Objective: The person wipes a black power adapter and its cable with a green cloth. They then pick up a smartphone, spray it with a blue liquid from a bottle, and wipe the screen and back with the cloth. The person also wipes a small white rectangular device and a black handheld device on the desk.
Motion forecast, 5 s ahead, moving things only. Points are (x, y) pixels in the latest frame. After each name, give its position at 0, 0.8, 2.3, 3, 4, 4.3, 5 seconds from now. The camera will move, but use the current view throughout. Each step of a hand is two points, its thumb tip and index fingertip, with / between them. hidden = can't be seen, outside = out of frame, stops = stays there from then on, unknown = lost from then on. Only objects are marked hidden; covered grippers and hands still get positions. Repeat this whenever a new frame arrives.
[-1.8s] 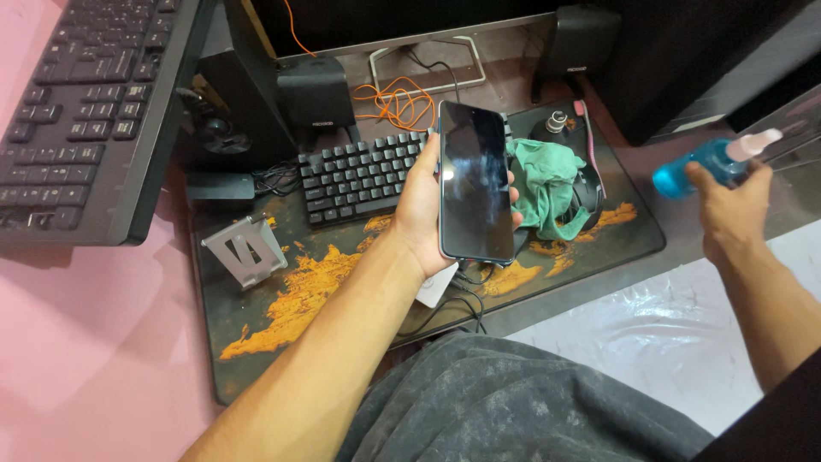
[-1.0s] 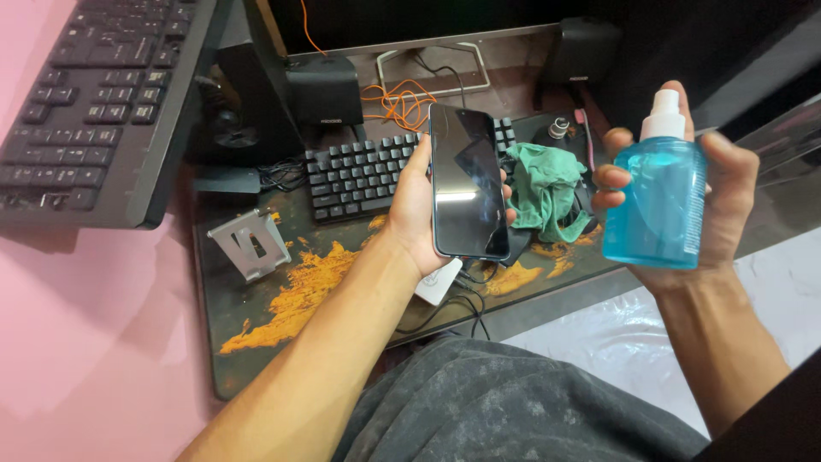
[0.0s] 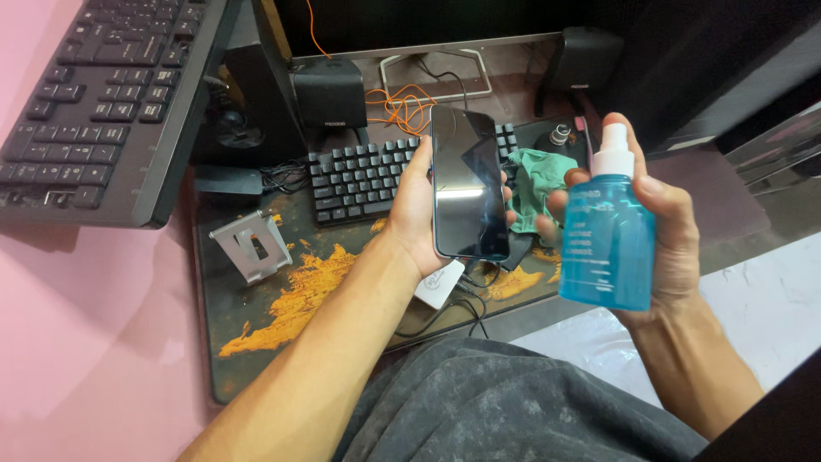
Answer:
smartphone with white case: (468, 184) (469, 181) (471, 175) (450, 171) (473, 192) (454, 198) (451, 178)
blue spray bottle: (608, 231) (563, 212) (565, 171) (644, 187) (643, 206) stops
green cloth: (536, 187) (536, 187) (536, 187) (536, 187) (536, 187) (550, 200) (542, 243)
left hand: (426, 130)/(501, 171) (428, 127)/(497, 161) (430, 120)/(505, 151) (402, 126)/(471, 144) (431, 149)/(498, 171) (410, 155)/(475, 175) (409, 125)/(491, 147)
right hand: (638, 179)/(612, 117) (514, 202)/(514, 125) (522, 163)/(534, 82) (621, 178)/(671, 134) (589, 169)/(617, 138) (542, 187)/(569, 167) (553, 128)/(575, 114)

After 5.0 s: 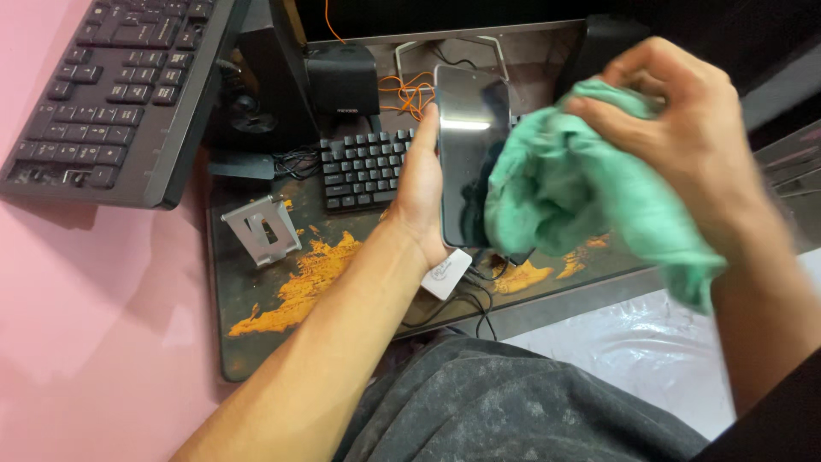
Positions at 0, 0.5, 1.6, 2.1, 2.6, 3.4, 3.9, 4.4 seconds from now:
smartphone with white case: (472, 157) (437, 152) (452, 171) (448, 171) (477, 187) (465, 186) (446, 167) (475, 181)
green cloth: (584, 186) (464, 254) (497, 190) (459, 204) (495, 169) (480, 168) (505, 240) (489, 140)
left hand: (431, 101)/(514, 126) (401, 101)/(457, 133) (412, 119)/(478, 135) (426, 120)/(484, 142) (448, 125)/(507, 146) (432, 121)/(490, 150) (405, 122)/(469, 139) (443, 118)/(497, 156)
right hand: (580, 106)/(603, 93) (466, 241)/(434, 203) (497, 158)/(473, 129) (462, 160)/(433, 131) (488, 117)/(472, 88) (468, 138)/(443, 107) (500, 220)/(463, 196) (491, 125)/(464, 97)

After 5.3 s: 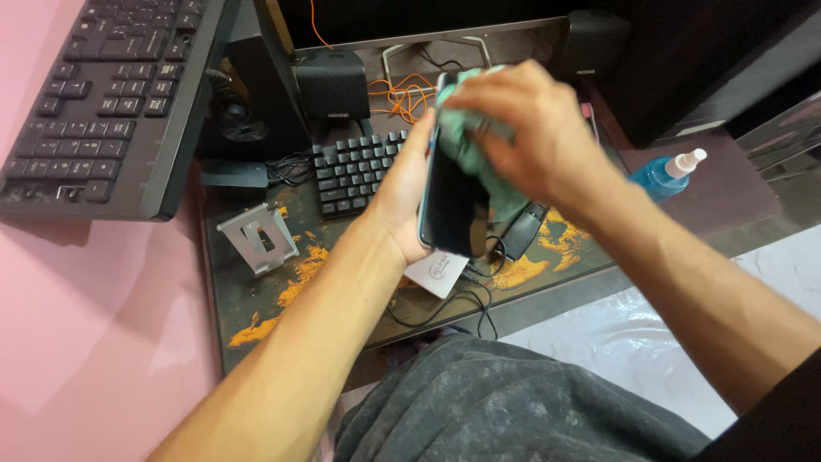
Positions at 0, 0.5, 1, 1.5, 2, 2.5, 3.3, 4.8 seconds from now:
smartphone with white case: (459, 167) (463, 169) (411, 135) (432, 123) (472, 170) (459, 166) (452, 154) (398, 152)
green cloth: (477, 151) (498, 153) (497, 232) (477, 214) (500, 149) (513, 163) (491, 147) (462, 241)
left hand: (426, 106)/(483, 138) (436, 104)/(493, 134) (370, 84)/(431, 107) (381, 70)/(456, 98) (441, 109)/(507, 129) (418, 102)/(485, 132) (424, 89)/(485, 118) (353, 108)/(411, 123)
right hand: (477, 137)/(450, 105) (472, 110)/(443, 80) (490, 217)/(463, 190) (483, 221)/(465, 176) (492, 84)/(476, 59) (503, 119)/(488, 92) (480, 89)/(467, 56) (451, 228)/(425, 199)

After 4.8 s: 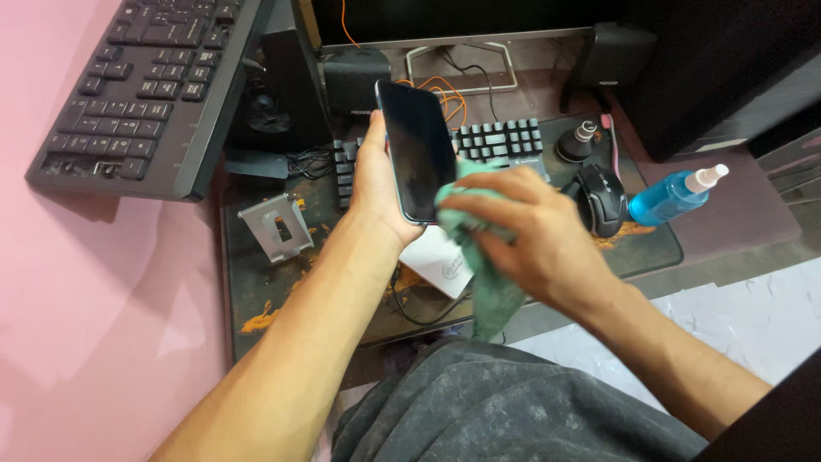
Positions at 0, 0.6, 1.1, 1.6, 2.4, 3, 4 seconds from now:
smartphone with white case: (419, 153) (450, 144) (447, 155) (477, 182) (465, 175) (445, 162) (362, 177)
green cloth: (482, 244) (490, 234) (487, 197) (513, 166) (497, 154) (482, 150) (389, 225)
left hand: (377, 108)/(434, 125) (413, 94)/(473, 117) (408, 105)/(467, 127) (456, 119)/(508, 138) (435, 113)/(482, 142) (418, 103)/(464, 123) (304, 137)/(386, 146)
right hand: (472, 230)/(447, 200) (486, 200)/(461, 169) (493, 198)/(463, 163) (485, 120)/(473, 90) (480, 119)/(468, 91) (459, 109)/(445, 83) (400, 264)/(359, 235)

